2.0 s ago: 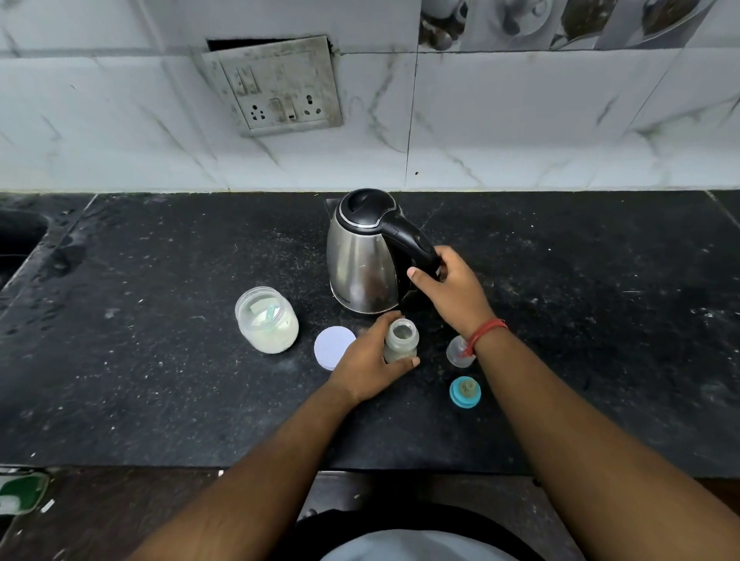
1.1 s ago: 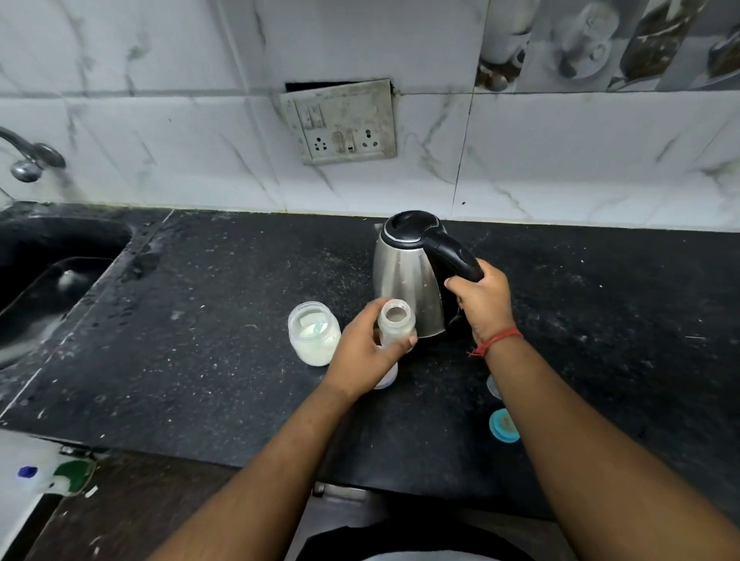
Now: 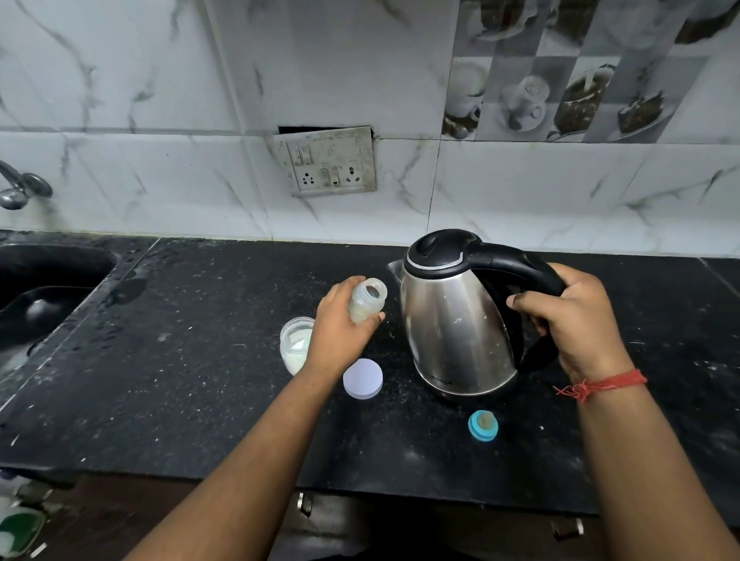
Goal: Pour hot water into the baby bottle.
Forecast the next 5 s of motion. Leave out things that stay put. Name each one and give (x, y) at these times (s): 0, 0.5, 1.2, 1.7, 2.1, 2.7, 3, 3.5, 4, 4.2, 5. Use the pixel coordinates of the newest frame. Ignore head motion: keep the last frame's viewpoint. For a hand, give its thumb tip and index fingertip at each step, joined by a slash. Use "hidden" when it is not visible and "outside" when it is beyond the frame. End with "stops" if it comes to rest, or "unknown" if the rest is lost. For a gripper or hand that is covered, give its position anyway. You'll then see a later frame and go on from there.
steel electric kettle with black handle: (459, 316) (450, 323) (436, 303) (425, 294) (422, 292) (427, 292) (427, 288) (430, 284) stops
translucent baby bottle: (364, 302) (357, 296) (351, 286) (341, 283) (341, 285) (345, 292) (344, 290) (345, 289) (346, 291) stops
left hand: (380, 316)/(366, 283) (373, 311)/(360, 278) (359, 300)/(347, 267) (349, 298)/(338, 263) (346, 299)/(337, 265) (349, 307)/(344, 272) (349, 306)/(343, 271) (350, 304)/(343, 268) (352, 307)/(343, 271) stops
right hand: (508, 301)/(522, 296) (489, 306)/(498, 295) (468, 279)/(474, 267) (449, 265)/(452, 258) (444, 262)/(441, 249) (446, 255)/(448, 247) (442, 252)/(441, 242) (441, 246)/(439, 237) stops

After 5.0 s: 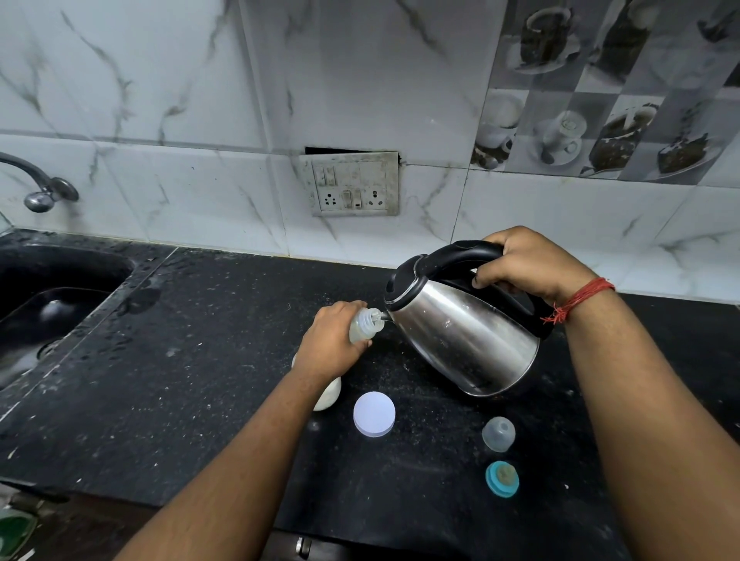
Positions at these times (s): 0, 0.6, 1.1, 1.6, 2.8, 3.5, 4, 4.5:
steel electric kettle with black handle: (460, 324) (464, 324) (462, 327) (464, 328) (460, 340) (430, 326) (438, 332) (444, 342)
translucent baby bottle: (364, 326) (365, 326) (366, 330) (370, 331) (377, 333) (374, 333) (385, 337) (402, 354)
left hand: (368, 343)/(362, 304) (371, 343)/(364, 304) (370, 346)/(363, 306) (375, 348)/(368, 308) (392, 343)/(386, 316) (389, 341)/(380, 312) (400, 346)/(394, 316) (417, 366)/(411, 333)
right hand: (474, 285)/(472, 274) (477, 285)/(475, 275) (474, 286)/(472, 276) (474, 287)/(473, 277) (494, 324)/(499, 315) (457, 326)/(462, 318) (472, 343)/(476, 335) (478, 354)/(486, 339)

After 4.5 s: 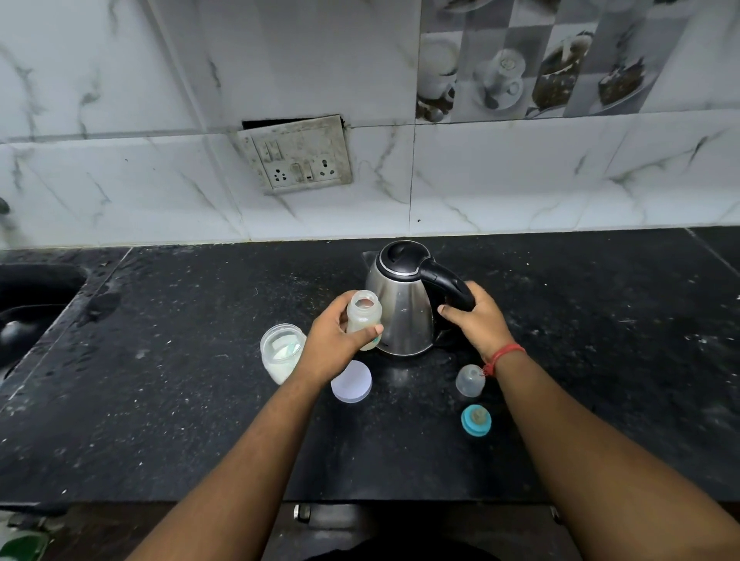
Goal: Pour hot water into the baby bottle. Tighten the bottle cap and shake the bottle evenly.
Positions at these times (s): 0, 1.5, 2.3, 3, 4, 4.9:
translucent baby bottle: (364, 319) (424, 376) (379, 333) (367, 314) (370, 304) (381, 302)
blue screw ring with nipple: (475, 420) (486, 406) (389, 303) (367, 280) (368, 269) (381, 263)
left hand: (381, 328)/(371, 297) (440, 390)/(435, 354) (398, 338)/(388, 307) (381, 316)/(372, 284) (385, 305)/(374, 275) (392, 303)/(386, 270)
right hand: (440, 308)/(446, 293) (473, 414)/(488, 401) (387, 322)/(382, 285) (355, 299)/(370, 271) (368, 288)/(378, 227) (360, 280)/(374, 235)

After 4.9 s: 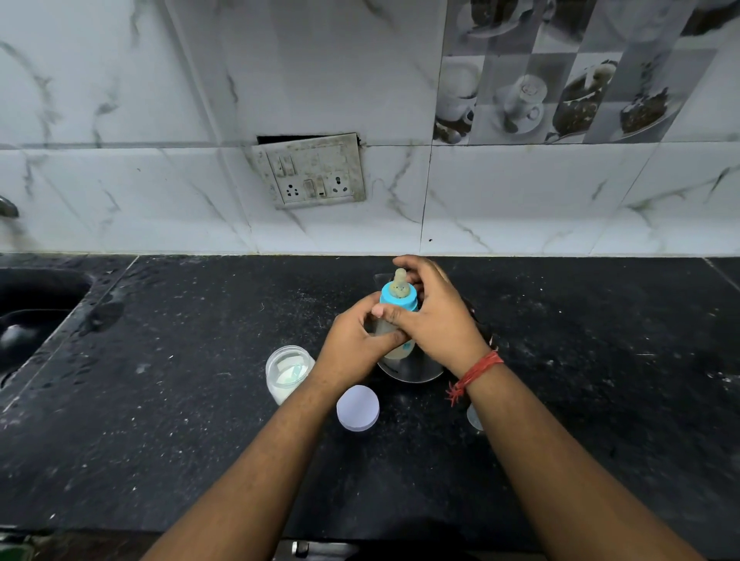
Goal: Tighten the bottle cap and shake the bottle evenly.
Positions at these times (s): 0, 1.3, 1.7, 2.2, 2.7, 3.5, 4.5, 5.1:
translucent baby bottle: (395, 331) (390, 317) (387, 312) (390, 350) (405, 408) (407, 392) (378, 343) (388, 332)
blue screw ring with nipple: (399, 294) (395, 282) (396, 279) (397, 321) (412, 382) (413, 364) (387, 318) (396, 303)
clear dome bottle cap: (475, 418) hidden hidden hidden (478, 412) (459, 395) (396, 300) (407, 284)
left hand: (407, 333)/(401, 298) (403, 317)/(396, 286) (401, 306)/(396, 284) (404, 352)/(404, 319) (425, 416)/(415, 376) (427, 396)/(413, 354) (406, 341)/(395, 310) (417, 326)/(402, 299)
right hand: (376, 309)/(391, 262) (383, 293)/(392, 262) (382, 286)/(399, 258) (387, 327)/(397, 301) (461, 402)/(465, 397) (452, 403)/(457, 371) (395, 320)/(390, 279) (402, 305)/(399, 262)

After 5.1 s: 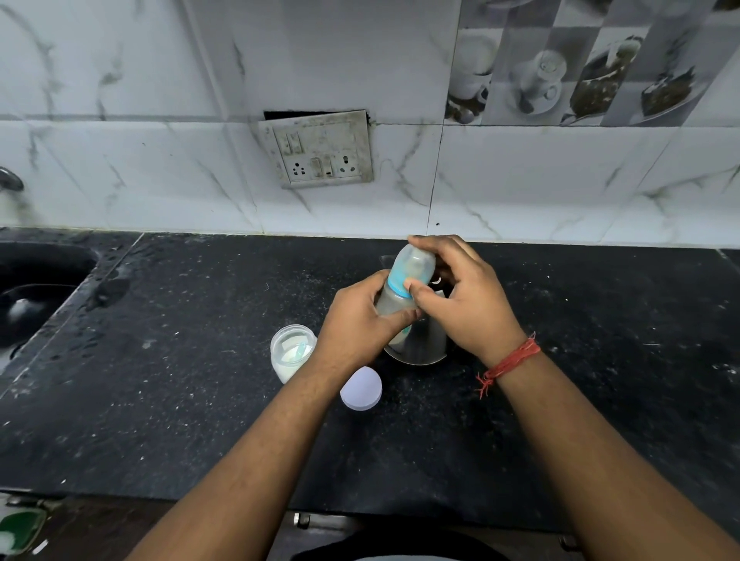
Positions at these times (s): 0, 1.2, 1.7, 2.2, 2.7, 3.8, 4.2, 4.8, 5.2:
translucent baby bottle: (394, 312) (432, 311) (511, 272) (513, 270) (480, 290) (509, 246) (526, 243) (482, 286) (473, 293)
blue screw ring with nipple: (404, 283) (445, 269) (558, 242) (567, 250) (518, 253) (565, 225) (587, 224) (516, 245) (506, 252)
clear dome bottle cap: (415, 264) (450, 247) (580, 231) (592, 243) (533, 239) (592, 218) (616, 218) (532, 229) (521, 233)
left hand: (424, 307)/(410, 280) (444, 281)/(441, 278) (408, 289)/(380, 237) (408, 271)/(382, 223) (409, 269)/(384, 221) (404, 252)/(377, 209) stops
right hand: (410, 285)/(408, 241) (425, 304)/(461, 224) (513, 259)/(591, 218) (519, 260)/(586, 234) (486, 273)/(543, 231) (516, 232)/(596, 206) (534, 231)/(621, 211) (485, 267)/(549, 213) (474, 277)/(534, 219)

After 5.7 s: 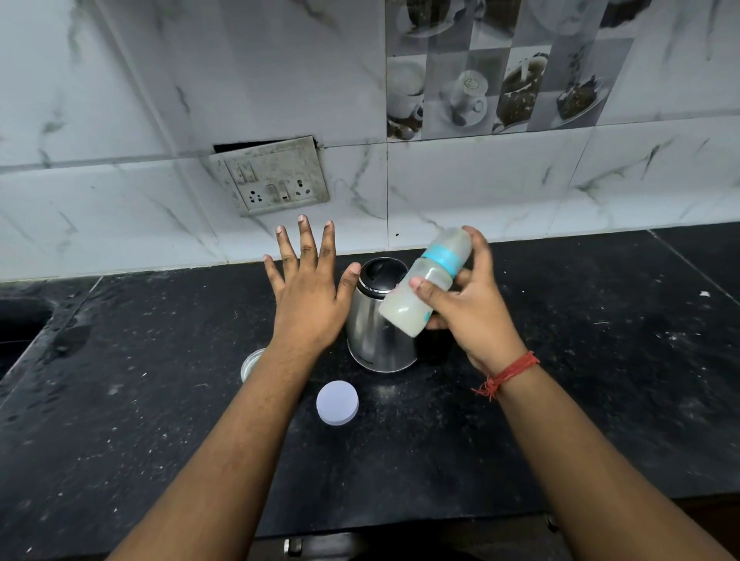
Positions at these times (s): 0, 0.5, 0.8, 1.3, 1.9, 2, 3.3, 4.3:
translucent baby bottle: (414, 298) (442, 272) (412, 301) (421, 279) (430, 271) (412, 293) (422, 288) (453, 261)
blue screw ring with nipple: (442, 258) (484, 242) (438, 261) (459, 247) (472, 242) (436, 253) (453, 253) (500, 239)
clear dome bottle cap: (453, 243) (502, 229) (448, 244) (476, 234) (489, 231) (448, 237) (467, 238) (520, 230)
right hand: (412, 283)/(460, 229) (447, 258)/(512, 221) (408, 288)/(456, 229) (424, 267)/(483, 226) (431, 256)/(493, 220) (409, 277)/(456, 223) (428, 267)/(476, 226) (463, 245)/(526, 221)

